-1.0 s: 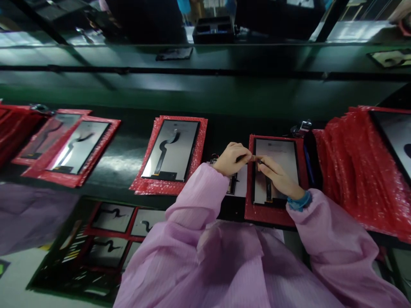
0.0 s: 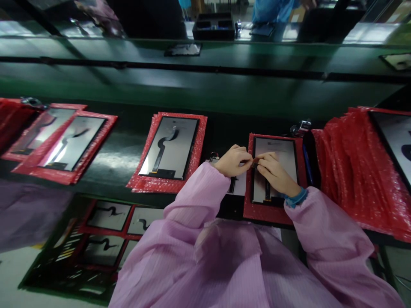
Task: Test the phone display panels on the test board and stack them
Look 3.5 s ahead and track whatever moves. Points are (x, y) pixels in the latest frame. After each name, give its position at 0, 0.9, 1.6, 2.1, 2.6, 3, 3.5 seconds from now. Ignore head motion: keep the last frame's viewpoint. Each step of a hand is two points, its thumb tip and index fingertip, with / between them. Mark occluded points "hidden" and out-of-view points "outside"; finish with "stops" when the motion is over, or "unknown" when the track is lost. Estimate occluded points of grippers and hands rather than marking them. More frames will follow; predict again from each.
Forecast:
orange ribbon cable: (251, 160) (250, 162) (250, 162) (249, 162) (238, 155) stops
left hand: (251, 162)/(249, 167) (251, 163)/(248, 168) (252, 166)/(249, 169) (254, 166)/(251, 168) (229, 167)/(232, 164) (230, 190)/(235, 179) (238, 192)/(239, 182)
right hand: (257, 165)/(253, 171) (256, 166)/(252, 171) (255, 168)/(251, 172) (256, 167)/(253, 173) (272, 157)/(265, 152) (296, 161)/(289, 157) (297, 204)/(297, 198)

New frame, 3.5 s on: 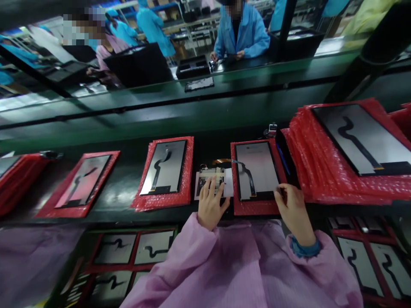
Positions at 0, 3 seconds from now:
display panel with flex cable: (256, 170) (237, 167)
left hand: (228, 194)/(227, 185) (204, 178)/(223, 169)
right hand: (277, 193)/(277, 188) (233, 192)/(237, 173)

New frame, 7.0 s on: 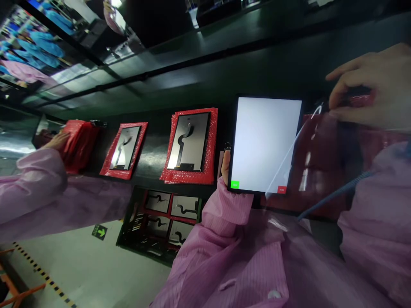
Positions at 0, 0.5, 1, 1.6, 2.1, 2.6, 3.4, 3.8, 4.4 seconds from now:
display panel with flex cable: hidden (267, 145) (292, 149) (294, 150) (317, 160) (306, 157) (301, 158) stops
orange ribbon cable: hidden hidden (249, 130) (249, 130) (249, 130) (249, 130) (249, 130) (249, 130) (259, 149)
right hand: (321, 114)/(332, 109) (289, 92)/(292, 76) (297, 91)/(302, 95) (300, 93)/(302, 97) (333, 107)/(336, 92) (324, 117)/(321, 114) unknown

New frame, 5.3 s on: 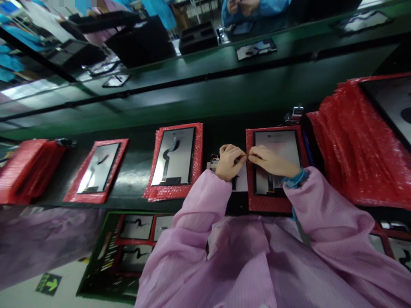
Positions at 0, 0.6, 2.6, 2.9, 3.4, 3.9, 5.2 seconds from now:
display panel with flex cable: (278, 163) (271, 160) (177, 155) stops
display panel with flex cable: (395, 110) (395, 110) (395, 110) (395, 110) (395, 110) (395, 110) (274, 174)
red bubble wrap sleeve: (273, 204) (273, 204) (179, 187) (180, 186) (179, 186) (173, 189) (173, 189)
red bubble wrap sleeve: hidden outside outside outside outside outside (277, 221)
orange ribbon cable: (243, 157) (229, 141) stops
left hand: (243, 155)/(243, 160) (271, 196)/(272, 174) (158, 162)/(158, 163) (155, 168)/(157, 168) (151, 168)/(155, 169) (309, 193)/(312, 175) (267, 187)/(259, 176)
right hand: (248, 157)/(252, 162) (284, 130)/(278, 129) (291, 120)/(297, 104) (290, 122)/(299, 105) (331, 162)/(348, 141) outside (302, 189)/(299, 186)

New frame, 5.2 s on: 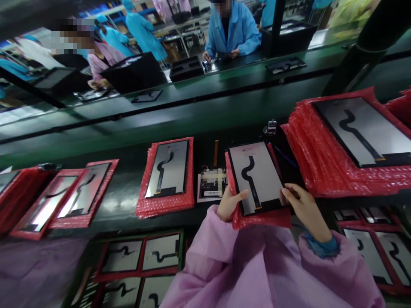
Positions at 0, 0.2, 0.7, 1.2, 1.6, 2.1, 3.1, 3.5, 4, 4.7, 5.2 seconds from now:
display panel with flex cable: (257, 177) (262, 179) (267, 175) (276, 156) (263, 171) (260, 173) stops
red bubble wrap sleeve: (262, 218) (269, 221) (273, 217) (274, 206) (265, 207) stops
blue pen: (286, 157) (286, 157) hidden hidden hidden (289, 162) (285, 182) (283, 189) (281, 189) outside outside
left hand: (251, 190)/(245, 181) (252, 191)/(244, 181) (246, 208)/(242, 188) (261, 222)/(254, 197) (253, 206)/(239, 181) (250, 203)/(245, 183) (259, 221)/(260, 232) (251, 201)/(250, 199) stops
right hand: (282, 188)/(281, 187) (285, 186)/(286, 184) (293, 185)/(292, 183) (302, 170)/(302, 169) (286, 181)/(286, 178) (292, 166)/(287, 159) unknown

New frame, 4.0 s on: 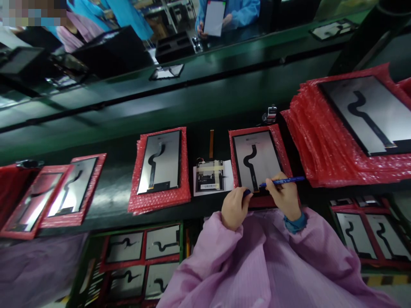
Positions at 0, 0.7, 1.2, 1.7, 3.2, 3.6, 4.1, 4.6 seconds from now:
blue pen: (283, 181) outside outside (307, 204) (294, 156) (297, 158) hidden hidden
left hand: (250, 194)/(249, 192) (251, 194)/(248, 192) (251, 195)/(247, 193) (279, 230)/(278, 225) (256, 196)/(253, 181) (253, 188)/(252, 176) (217, 148)/(210, 141) (210, 140)/(203, 131)
right hand: (267, 179)/(271, 187) outside outside (308, 196)/(298, 209) (280, 164)/(290, 151) (279, 189)/(273, 170) (245, 154)/(242, 142) (241, 161)/(242, 141)

